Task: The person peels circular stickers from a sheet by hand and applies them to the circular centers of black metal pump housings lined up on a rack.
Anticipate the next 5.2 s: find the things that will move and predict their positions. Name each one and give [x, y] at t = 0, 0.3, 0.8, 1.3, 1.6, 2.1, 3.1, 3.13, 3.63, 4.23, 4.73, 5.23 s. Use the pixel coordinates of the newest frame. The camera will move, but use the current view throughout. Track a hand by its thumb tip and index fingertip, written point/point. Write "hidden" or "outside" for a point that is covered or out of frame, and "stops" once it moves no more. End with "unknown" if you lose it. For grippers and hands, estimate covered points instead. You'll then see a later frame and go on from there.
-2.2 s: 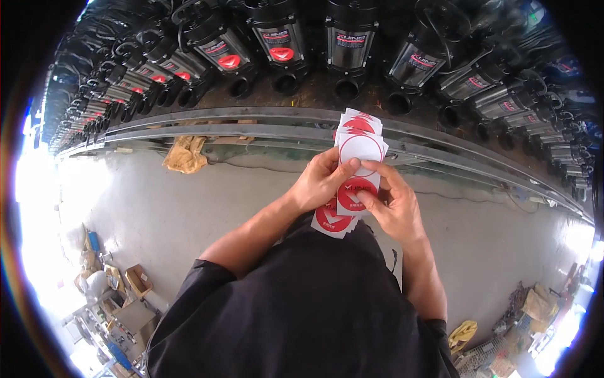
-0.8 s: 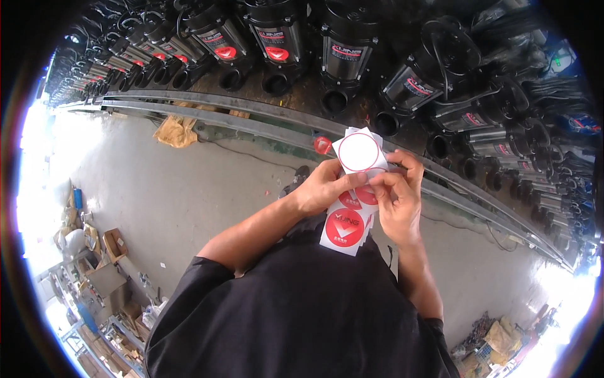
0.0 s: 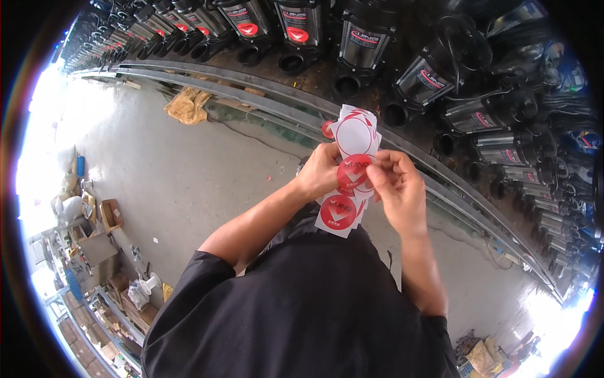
stack of white sheets with red stickers: [349, 170] [337, 165] [315, 175] [314, 189] [314, 190] [313, 190] [314, 192] [314, 192] [336, 185] [375, 226] [388, 223] [410, 188]
round red sticker: [355, 174] [343, 170] [349, 82] [353, 62] [354, 60] [353, 59] [359, 58] stops
round red sticker: hidden hidden hidden hidden hidden hidden hidden hidden hidden [381, 226] [396, 229] [428, 193]
round red sticker: hidden hidden hidden hidden hidden hidden hidden hidden hidden [382, 259] [392, 262] [405, 216]
left hand: [364, 168]/[361, 158] [353, 169]/[350, 159] [318, 167]/[316, 173] [318, 184]/[316, 183] [318, 184]/[317, 184] [318, 184]/[317, 184] [318, 186]/[317, 186] [318, 186]/[317, 187] [343, 182]/[338, 184] [372, 220]/[379, 214] [387, 227]/[395, 204] [396, 178]/[408, 175]
right hand: [371, 168]/[374, 161] [361, 169]/[362, 172] [376, 93]/[378, 92] [373, 68]/[379, 69] [373, 66]/[379, 67] [373, 65]/[378, 67] [384, 65]/[396, 64] [385, 67]/[395, 68] [356, 188]/[364, 184] [422, 235]/[417, 237] [412, 244]/[386, 226] [413, 206]/[419, 197]

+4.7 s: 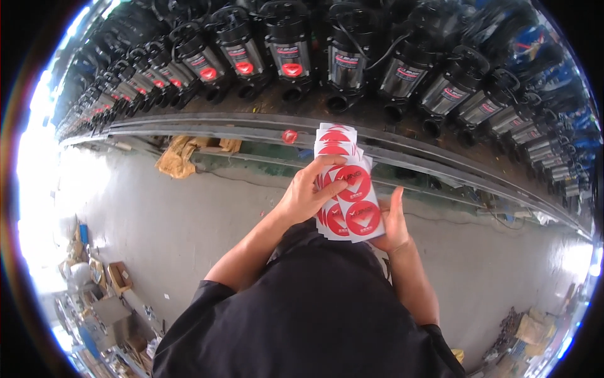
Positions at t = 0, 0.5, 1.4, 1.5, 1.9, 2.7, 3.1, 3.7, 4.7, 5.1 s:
stack of white sheets with red stickers: [344, 182] [359, 152] [380, 141] [385, 146] [394, 156] [392, 153] [392, 167] [381, 157] [346, 190] [343, 193]
round red sticker: [352, 183] [382, 148] [395, 127] [397, 134] [406, 147] [404, 145] [402, 145] [387, 154] [345, 87] [341, 81]
round red sticker: [362, 218] [364, 178] [395, 163] [395, 172] [398, 186] [395, 185] [394, 190] [382, 190] [349, 207] [343, 210]
left hand: [343, 185]/[342, 161] [343, 147]/[354, 141] [382, 156]/[379, 148] [388, 159]/[386, 153] [398, 168]/[396, 164] [398, 165]/[396, 162] [396, 166]/[386, 169] [386, 166]/[380, 161] [347, 190]/[341, 196] [345, 195]/[339, 199]
right hand: [376, 196]/[349, 191] [366, 164]/[374, 159] [392, 160]/[402, 135] [398, 162]/[405, 141] [408, 174]/[406, 162] [406, 171]/[405, 167] [408, 163]/[409, 160] [392, 163]/[397, 152] [358, 95]/[361, 95] [355, 88]/[358, 86]

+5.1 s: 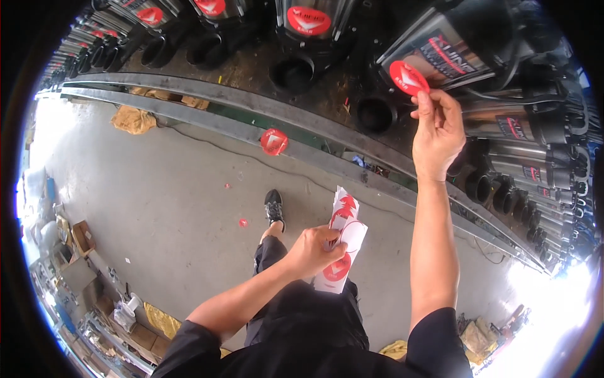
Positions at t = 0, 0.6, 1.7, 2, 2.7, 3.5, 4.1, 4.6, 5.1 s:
stack of white sheets with red stickers: [341, 240] [335, 243] [327, 249] [340, 227] [419, 285] [457, 302] [461, 302] [442, 295] [434, 293]
round red sticker: [337, 266] [330, 267] [320, 275] [342, 257] [420, 327] [445, 342] [449, 342] [459, 359] [441, 349]
left hand: [344, 247]/[334, 246] [337, 250]/[326, 247] [329, 255]/[318, 253] [337, 229]/[329, 240] [411, 273]/[407, 278] [446, 308]/[434, 307] [458, 306]/[440, 304] [451, 296]/[447, 281] [438, 309]/[438, 283]
right hand: [420, 95]/[425, 93] [422, 93]/[426, 92] [426, 98]/[435, 112] [408, 202]/[404, 204] [410, 322]/[436, 295] [442, 326]/[454, 324] [447, 323]/[451, 328] [461, 331]/[467, 338] [446, 325]/[461, 309]

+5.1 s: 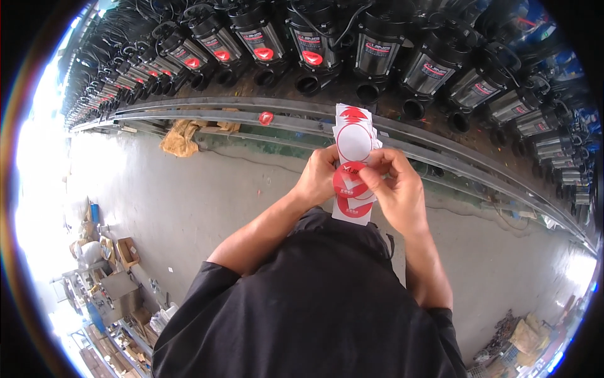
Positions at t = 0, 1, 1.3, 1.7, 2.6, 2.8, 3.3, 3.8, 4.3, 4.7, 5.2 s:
stack of white sheets with red stickers: [355, 161] [346, 192] [346, 196] [346, 197] [346, 193] [345, 192] [352, 177] [381, 173] [412, 155] [406, 139] [405, 139]
round red sticker: [351, 180] [377, 71] [375, 70] stops
left hand: [365, 175]/[361, 157] [350, 192]/[347, 191] [348, 197]/[345, 196] [349, 199]/[347, 197] [350, 195]/[347, 194] [350, 193]/[348, 191] [354, 177]/[353, 177] [382, 179]/[379, 178] [411, 170]/[414, 146] [400, 138]/[402, 116] [402, 149]/[402, 145]
right hand: [362, 173]/[371, 158] [390, 74]/[392, 73] [387, 72]/[389, 70] [385, 71]/[388, 69] [384, 70]/[389, 68] [383, 68]/[393, 64] [383, 151]/[385, 152] [412, 183]/[414, 182] [423, 175]/[416, 170] [423, 160]/[420, 157] [422, 144]/[418, 146]

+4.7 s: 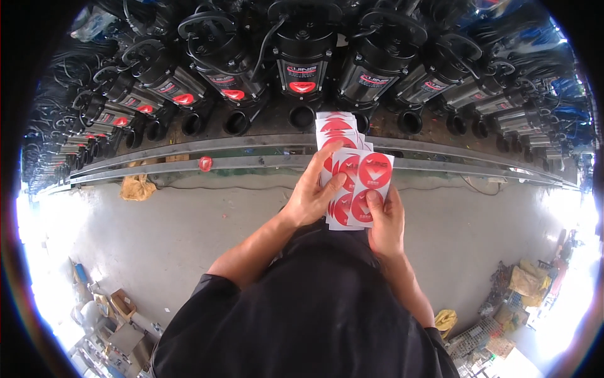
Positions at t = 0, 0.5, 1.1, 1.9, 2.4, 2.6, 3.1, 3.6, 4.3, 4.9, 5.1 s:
stack of white sheets with red stickers: [350, 172] [349, 172] [390, 195] [394, 201] [390, 198] [388, 200] [390, 203] stops
left hand: [343, 175]/[341, 148] [347, 185]/[347, 178] [395, 203]/[394, 192] [396, 218]/[400, 204] [395, 218]/[401, 201] [394, 220]/[399, 203] [392, 223]/[396, 204] [389, 223]/[387, 201] [392, 203]/[391, 200] [393, 216]/[393, 207] [395, 217]/[395, 208]
right hand: [372, 190]/[369, 183] [369, 176]/[365, 175] [403, 202]/[406, 190] [409, 207]/[411, 197] [406, 202]/[408, 198] [405, 205]/[407, 200] [407, 208]/[407, 206] [407, 209]/[420, 182] [408, 218]/[410, 193] [409, 215]/[410, 204] [410, 216]/[411, 210]

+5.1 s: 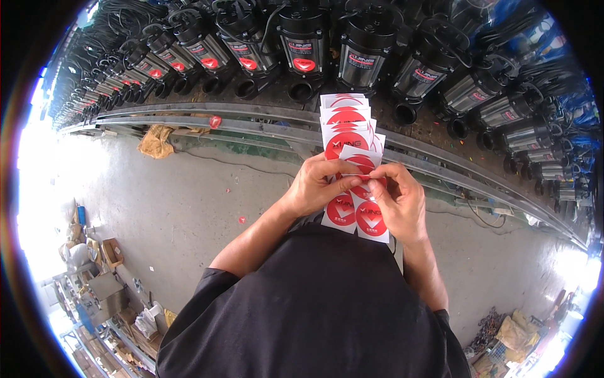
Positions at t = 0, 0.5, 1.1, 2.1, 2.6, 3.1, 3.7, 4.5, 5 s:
stack of white sheets with red stickers: [353, 167] [356, 170] [354, 174] [358, 171] [358, 178] [358, 181] [358, 183] [358, 179] [359, 176]
left hand: [357, 181]/[358, 172] [351, 167]/[356, 174] [349, 165]/[356, 172] [357, 182]/[357, 173] [362, 165]/[361, 176] [359, 176]/[358, 181] [360, 173]/[364, 178] [362, 170]/[363, 178] [365, 172]/[365, 177]

